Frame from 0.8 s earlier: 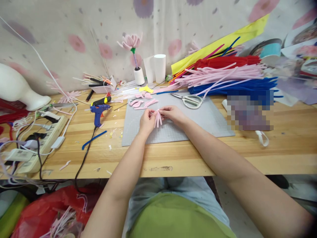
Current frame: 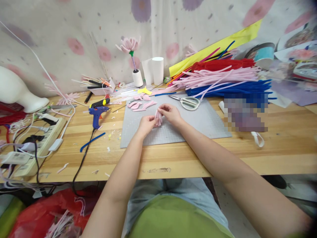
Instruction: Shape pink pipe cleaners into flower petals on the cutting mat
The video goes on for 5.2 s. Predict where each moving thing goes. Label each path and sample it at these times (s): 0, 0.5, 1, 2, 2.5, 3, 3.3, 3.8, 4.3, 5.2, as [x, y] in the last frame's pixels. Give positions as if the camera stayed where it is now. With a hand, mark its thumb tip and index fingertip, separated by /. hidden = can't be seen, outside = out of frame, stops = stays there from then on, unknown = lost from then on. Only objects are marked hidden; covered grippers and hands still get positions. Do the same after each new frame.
pink pipe cleaner petal bundle: [158, 117] [158, 115] [159, 114] [160, 113] [159, 114] [154, 110] [148, 109] [149, 110] [149, 110] [155, 111]
left hand: [160, 118]/[161, 119] [161, 116]/[162, 119] [162, 116]/[161, 120] [161, 114]/[163, 117] [163, 118]/[163, 120] [159, 112]/[159, 114] [151, 109]/[154, 109] [153, 110]/[155, 112] [153, 110]/[155, 110] [160, 115]/[159, 117]
right hand: [157, 110]/[159, 110] [156, 111]/[158, 109] [157, 111]/[161, 110] [157, 109]/[159, 112] [157, 112]/[158, 114] [157, 107]/[157, 110] [152, 115]/[154, 117] [155, 114]/[155, 117] [153, 115]/[154, 117] [156, 110]/[156, 111]

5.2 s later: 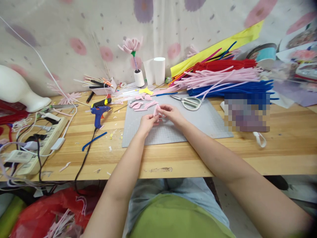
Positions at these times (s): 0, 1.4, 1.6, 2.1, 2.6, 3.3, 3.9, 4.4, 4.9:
pink pipe cleaner petal bundle: [157, 110] [161, 114] [160, 114] [160, 113] [160, 114] [161, 114] [160, 116] [162, 115] [163, 113]
right hand: [158, 110]/[158, 111] [157, 111]/[159, 113] [156, 111]/[158, 114] [157, 110]/[159, 113] [159, 110]/[160, 114] [161, 106]/[165, 111] [163, 109]/[160, 110] [162, 108]/[162, 109] [163, 105]/[164, 106]

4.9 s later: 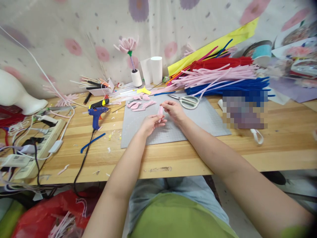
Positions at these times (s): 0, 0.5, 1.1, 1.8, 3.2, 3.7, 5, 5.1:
pink pipe cleaner petal bundle: [160, 112] [159, 112] [158, 111] [157, 112] [150, 110] [153, 110] [154, 111] [155, 111]
left hand: [162, 116]/[164, 117] [162, 115]/[163, 117] [161, 114]/[161, 117] [161, 115]/[161, 118] [153, 111]/[155, 111] [157, 111]/[157, 114] [159, 113]/[158, 117] [160, 113]/[159, 118]
right hand: [161, 104]/[162, 106] [159, 106]/[161, 108] [155, 112]/[157, 112] [156, 114]/[155, 113] [152, 115]/[156, 117] [157, 110]/[159, 111] [155, 112]/[156, 113] [155, 112]/[156, 114]

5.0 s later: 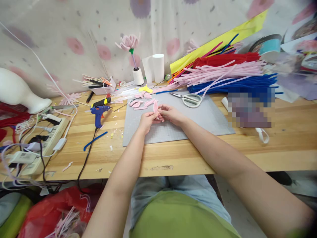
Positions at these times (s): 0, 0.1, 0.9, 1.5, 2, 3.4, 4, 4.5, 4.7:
pink pipe cleaner petal bundle: [156, 109] [157, 110] [162, 107] [155, 107] [154, 108] [164, 109] stops
left hand: [161, 112]/[160, 116] [162, 112]/[161, 117] [163, 113]/[164, 116] [157, 110]/[159, 111] [157, 110]/[158, 112] [167, 118]/[166, 117] [163, 114]/[163, 115] [162, 112]/[162, 111] [161, 112]/[162, 113]
right hand: [157, 111]/[157, 111] [157, 110]/[158, 113] [156, 108]/[159, 110] [158, 108]/[159, 110] [157, 112]/[158, 112] [159, 112]/[162, 113] [159, 111]/[163, 111] stops

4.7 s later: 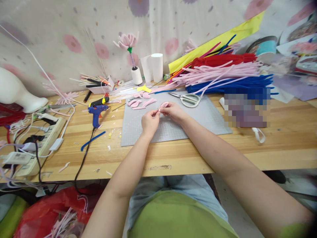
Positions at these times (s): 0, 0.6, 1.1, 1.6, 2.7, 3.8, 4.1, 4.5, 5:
pink pipe cleaner petal bundle: [163, 107] [162, 109] [162, 108] [161, 108] [160, 108] [158, 109] [159, 108] [159, 109] [155, 109]

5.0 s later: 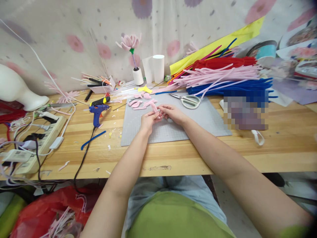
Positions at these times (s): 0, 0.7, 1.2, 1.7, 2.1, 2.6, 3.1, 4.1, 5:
pink pipe cleaner petal bundle: [156, 110] [157, 110] [161, 108] [160, 110] [162, 113] [159, 107] [155, 108] [154, 109] [160, 113]
left hand: [160, 112]/[160, 113] [162, 113]/[162, 113] [165, 114]/[164, 115] [163, 115]/[161, 116] [167, 116]/[164, 117] [162, 109]/[162, 110] [159, 109]/[158, 111] [158, 112]/[157, 112] [164, 116]/[164, 117]
right hand: [159, 108]/[157, 111] [159, 111]/[157, 110] [158, 111]/[159, 113] [157, 111]/[159, 111] [159, 108]/[160, 111] [158, 104]/[156, 103] [159, 112]/[158, 114] stops

